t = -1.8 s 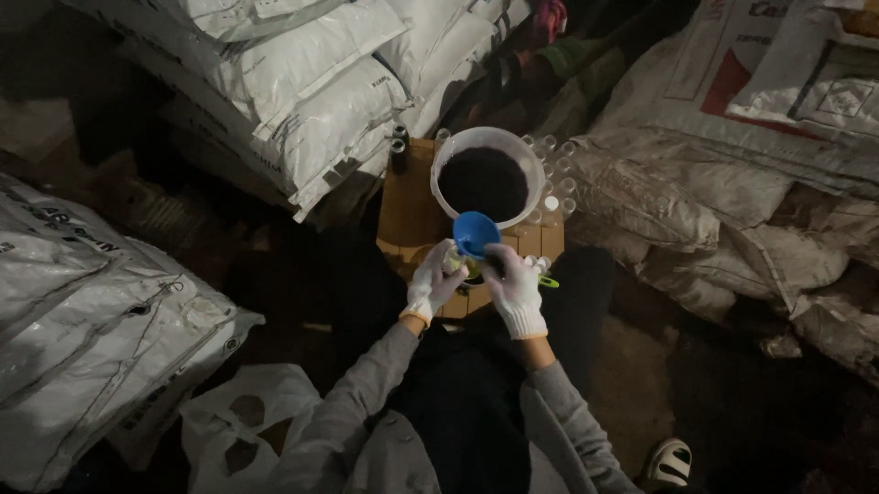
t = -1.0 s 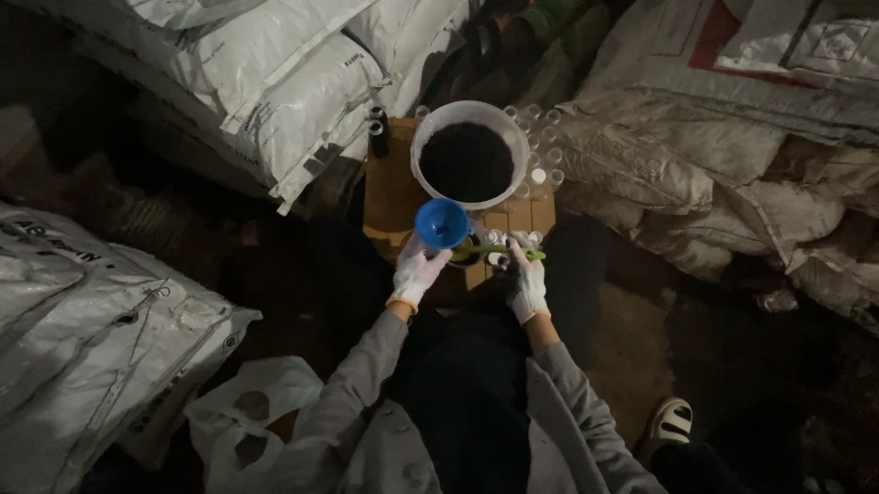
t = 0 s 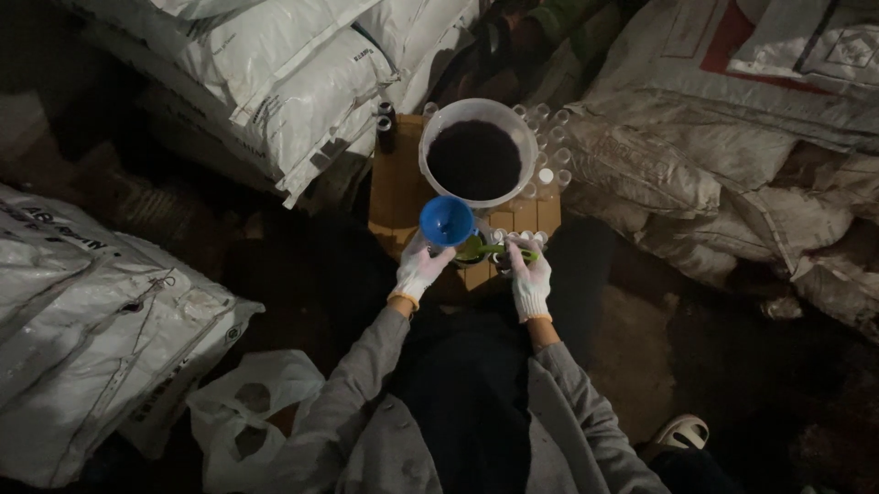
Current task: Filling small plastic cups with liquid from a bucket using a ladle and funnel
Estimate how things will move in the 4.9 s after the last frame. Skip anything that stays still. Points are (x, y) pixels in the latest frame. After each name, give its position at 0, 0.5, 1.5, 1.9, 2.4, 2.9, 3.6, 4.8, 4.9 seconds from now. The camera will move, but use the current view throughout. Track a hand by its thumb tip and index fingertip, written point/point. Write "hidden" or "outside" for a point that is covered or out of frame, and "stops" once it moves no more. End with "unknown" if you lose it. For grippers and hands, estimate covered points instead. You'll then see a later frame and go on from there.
green ladle: (490, 250) (490, 249) (546, 240) (537, 227) (507, 225) (485, 224) (474, 222) (485, 243) (486, 243)
right hand: (512, 241)/(513, 239) (510, 239)/(513, 239) (606, 231)/(597, 234) (588, 226)/(586, 230) (530, 244)/(529, 237) (496, 251)/(497, 237) (484, 263)/(482, 247) (516, 319)/(503, 292) (518, 324)/(504, 297)

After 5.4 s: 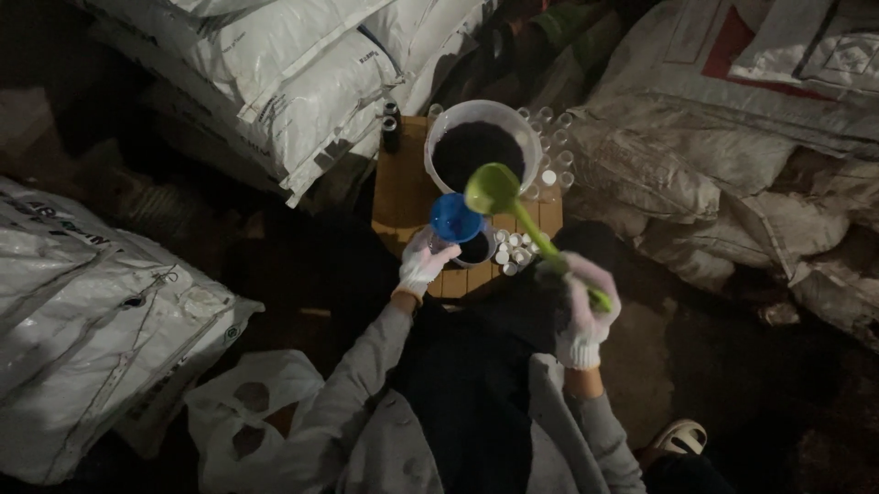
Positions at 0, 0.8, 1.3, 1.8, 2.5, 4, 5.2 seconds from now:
green ladle: (529, 226) (493, 249) (493, 248) (494, 250) (495, 250) (519, 224) (520, 231)
right hand: (570, 276)/(559, 267) (516, 236)/(518, 237) (511, 238)/(515, 237) (510, 237)/(514, 237) (511, 241)/(514, 241) (545, 230)/(547, 227) (534, 253)/(536, 242)

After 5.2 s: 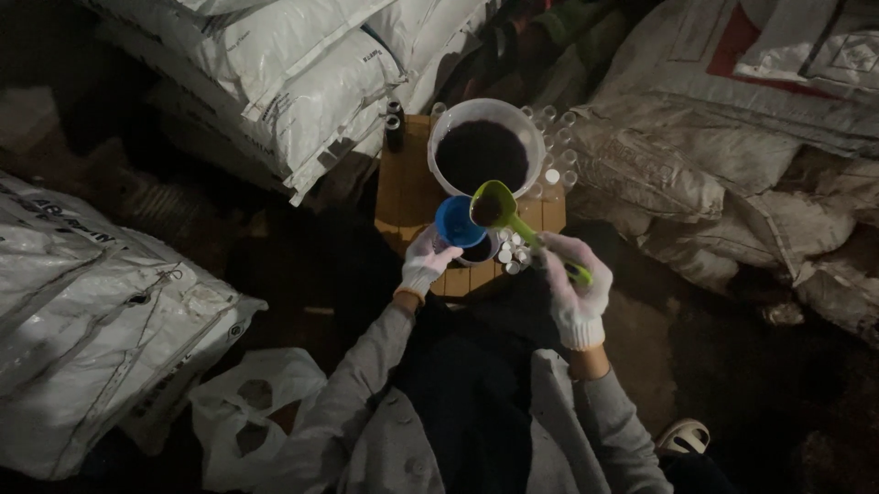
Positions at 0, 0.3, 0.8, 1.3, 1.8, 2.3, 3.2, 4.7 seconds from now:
green ladle: (522, 229) (514, 228) (490, 229) (506, 240) (493, 229) (502, 229) (498, 249) (495, 245)
left hand: (461, 244)/(454, 236) (461, 245)/(453, 239) (463, 246)/(454, 237) (458, 242)/(450, 236) (458, 245)/(449, 238) (458, 245)/(449, 238) (467, 247)/(447, 227) (466, 242)/(445, 219)
right hand: (536, 252)/(538, 240) (519, 255)/(521, 241) (494, 269)/(492, 252) (517, 294)/(510, 265) (509, 298)/(501, 269) (536, 321)/(517, 289) (507, 240)/(512, 238) (513, 237)/(515, 232)

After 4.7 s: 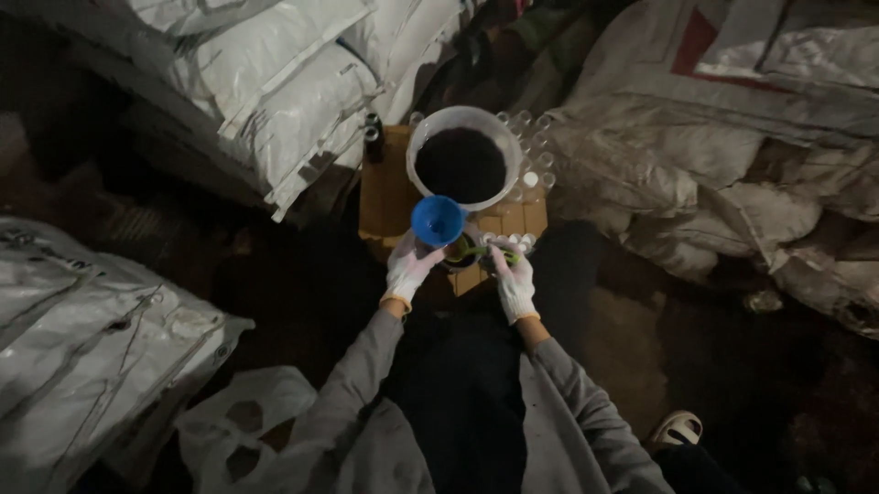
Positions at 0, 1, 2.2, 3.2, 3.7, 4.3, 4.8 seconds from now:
green ladle: (477, 251) (479, 248) (490, 244) (534, 243) (487, 229) (468, 224) (460, 233)
right hand: (493, 242)/(495, 237) (501, 238)/(502, 234) (505, 248)/(503, 243) (584, 238)/(576, 240) (514, 246)/(512, 239) (483, 256)/(481, 240) (478, 272)/(471, 254)

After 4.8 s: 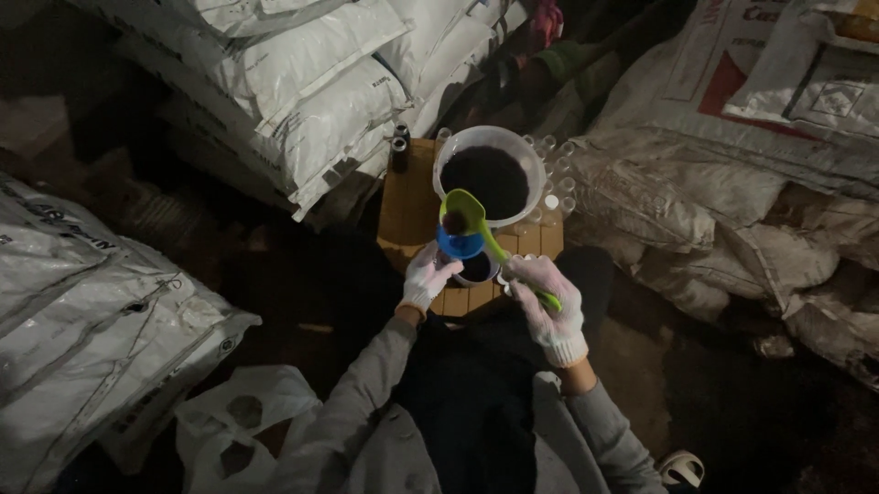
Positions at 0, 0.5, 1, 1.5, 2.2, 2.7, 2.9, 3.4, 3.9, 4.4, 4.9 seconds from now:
green ladle: (492, 243) (512, 253) (504, 245) (504, 247) (495, 264) (491, 259) (493, 261) (493, 266) (493, 266) (501, 268) (550, 254)
right hand: (506, 283)/(500, 265) (530, 312)/(526, 284) (529, 324)/(518, 293) (530, 311)/(525, 293) (518, 255)/(517, 255) (514, 251)/(512, 250) (516, 252)/(515, 251) (517, 254)/(517, 255) (515, 256)/(516, 254) (528, 260)/(529, 261) (593, 256)/(588, 258)

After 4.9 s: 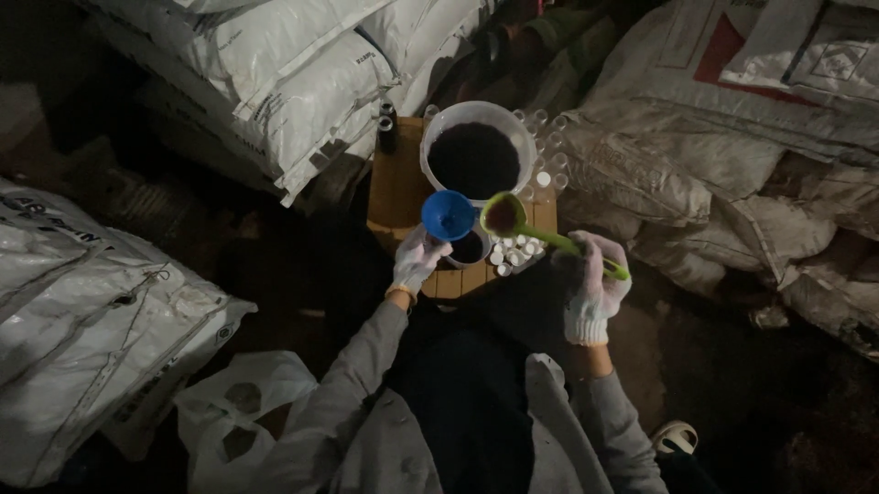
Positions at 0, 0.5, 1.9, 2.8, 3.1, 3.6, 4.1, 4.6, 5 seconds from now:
green ladle: (543, 235) (501, 220) (499, 237) (526, 224) (519, 250) (488, 247) stops
left hand: (440, 237)/(441, 230) (450, 249)/(442, 237) (454, 250)/(444, 242) (453, 252)/(442, 245) (452, 248)/(436, 231) stops
right hand: (586, 236)/(581, 237) (518, 247)/(516, 237) (516, 304)/(510, 278) (534, 288)/(533, 269) (533, 265)/(534, 257) (495, 248)/(497, 241) stops

